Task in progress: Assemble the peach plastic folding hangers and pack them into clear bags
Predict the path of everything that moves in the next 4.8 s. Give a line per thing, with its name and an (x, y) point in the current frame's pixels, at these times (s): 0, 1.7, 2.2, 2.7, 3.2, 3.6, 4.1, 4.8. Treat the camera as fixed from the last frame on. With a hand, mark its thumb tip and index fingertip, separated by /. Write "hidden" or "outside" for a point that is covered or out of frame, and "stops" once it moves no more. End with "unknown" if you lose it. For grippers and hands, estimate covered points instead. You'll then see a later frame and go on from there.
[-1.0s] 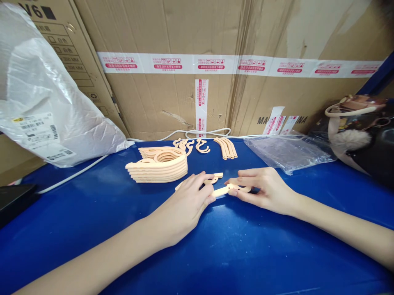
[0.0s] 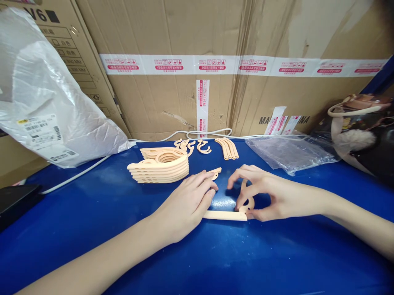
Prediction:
peach folding hanger: (223, 211) (224, 198) (224, 199) (224, 197) (220, 187) (220, 185) (220, 180) (158, 151)
left hand: (214, 191)/(220, 192) (205, 193)/(216, 177) (198, 193)/(220, 183) (212, 205)/(220, 177) (218, 205)/(220, 172) (220, 208)/(217, 169) (212, 196)/(218, 160) (156, 154)/(157, 139)

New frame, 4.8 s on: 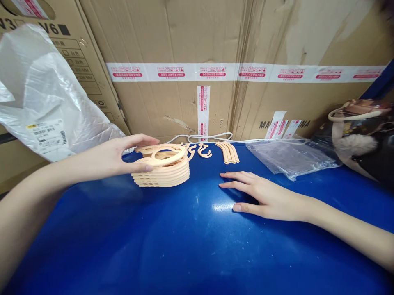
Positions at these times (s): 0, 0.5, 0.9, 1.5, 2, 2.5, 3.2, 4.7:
left hand: (158, 159)/(159, 144) (160, 160)/(161, 149) (162, 161)/(163, 150) (158, 169)/(161, 149) (145, 155)/(148, 148) (148, 155)/(148, 152) (150, 156)/(148, 155) (148, 155)/(148, 151)

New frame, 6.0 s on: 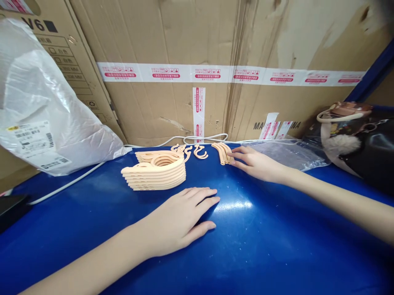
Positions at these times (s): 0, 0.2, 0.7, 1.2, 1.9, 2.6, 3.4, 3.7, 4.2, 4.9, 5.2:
curved peach hanger arm: (225, 152) (228, 150) (252, 171) (224, 213) stops
curved peach hanger arm: (228, 151) (231, 148) (254, 169) (227, 208) stops
peach hanger hook: (201, 154) (201, 154) (201, 154) (201, 154) (199, 154) (203, 154) (234, 186) stops
left hand: (215, 225)/(222, 202) (214, 224)/(223, 203) (215, 224)/(222, 202) (213, 216)/(211, 208) (211, 216)/(203, 212) (212, 217)/(203, 212) stops
right hand: (231, 162)/(227, 157) (230, 154)/(232, 157) (254, 174)/(256, 170) (234, 226)/(233, 216) (205, 159)/(205, 158) (205, 161)/(207, 162) (237, 193)/(241, 195) (226, 166)/(229, 168) unknown

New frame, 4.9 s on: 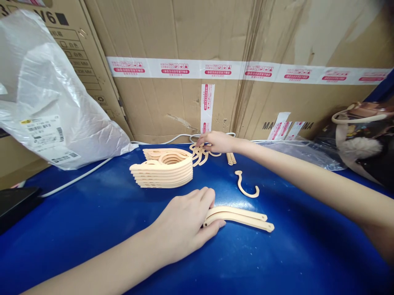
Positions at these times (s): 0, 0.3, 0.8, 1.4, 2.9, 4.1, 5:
peach hanger hook: (245, 190) (245, 190) (245, 190) (245, 190) (245, 190) (245, 190) (254, 187)
pair of small peach hanger clips: hidden hidden hidden (201, 126) (216, 180) (218, 178) (218, 178)
left hand: (222, 220)/(209, 217) (222, 219)/(210, 215) (221, 219)/(209, 216) (222, 219)/(210, 217) (224, 212)/(216, 188) (225, 214)/(219, 195) (219, 218)/(212, 225)
right hand: (205, 147)/(196, 148) (198, 148)/(187, 149) unknown

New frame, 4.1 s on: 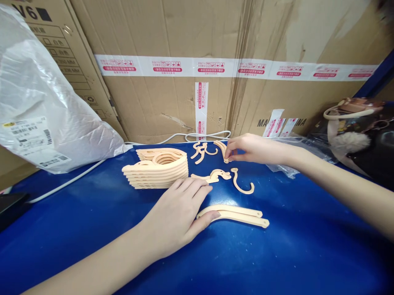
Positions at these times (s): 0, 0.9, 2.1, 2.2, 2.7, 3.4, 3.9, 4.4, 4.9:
curved peach hanger arm: (234, 217) (236, 214) (249, 208) (239, 217) (205, 194) (207, 198) (213, 197) (208, 196) (206, 198)
curved peach hanger arm: (232, 209) (229, 201) stops
peach hanger hook: (241, 188) (249, 185) (239, 169) (237, 169) (237, 168) (239, 170) (238, 171) (235, 173) (239, 172)
left hand: (219, 212)/(214, 194) (214, 216)/(207, 224) (224, 177)/(224, 181) (220, 172)/(224, 181) (217, 205)/(208, 203) (212, 202)/(210, 208) (219, 201)/(219, 201) (221, 204)/(225, 197) (221, 206)/(224, 191)
right hand: (228, 161)/(226, 163) (239, 177)/(238, 178) (230, 187)/(227, 188) (230, 188)/(228, 190) (229, 185)/(230, 189) (232, 185)/(236, 179) (233, 187)/(227, 168) (232, 189)/(222, 165) (232, 186)/(223, 158)

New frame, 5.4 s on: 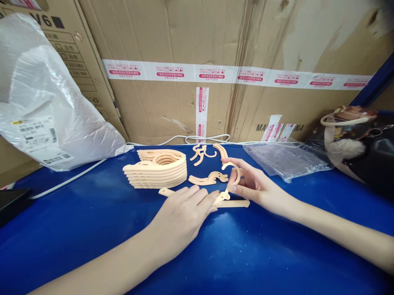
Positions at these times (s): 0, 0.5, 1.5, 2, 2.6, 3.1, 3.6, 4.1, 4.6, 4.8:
curved peach hanger arm: (203, 197) (201, 198) (197, 215) (191, 221) (188, 226) (187, 227) (189, 219) (191, 222) (200, 223) (202, 224)
curved peach hanger arm: (224, 204) (224, 204) (226, 203) (231, 198) (229, 199) (226, 201) (224, 203) (224, 205) (234, 200) (229, 188)
peach hanger hook: (236, 173) (237, 174) (225, 177) (210, 173) (212, 173) (213, 174) (210, 171) (215, 173) (221, 178) (222, 178)
left hand: (217, 206)/(219, 194) (218, 208)/(218, 195) (213, 200)/(208, 211) (216, 195)/(211, 199) (216, 193)/(216, 195) (219, 193)/(215, 198) (218, 194)/(213, 201) (219, 199)/(215, 203) (218, 206)/(219, 212) (220, 208)/(222, 214)
right hand: (228, 186)/(221, 161) (227, 187)/(222, 166) (222, 209)/(214, 201) (232, 205)/(236, 205) (229, 206)/(224, 201) (227, 207)/(220, 199) (227, 209)/(227, 211) (225, 211)/(234, 220) (228, 210)/(232, 197) (231, 207)/(227, 187)

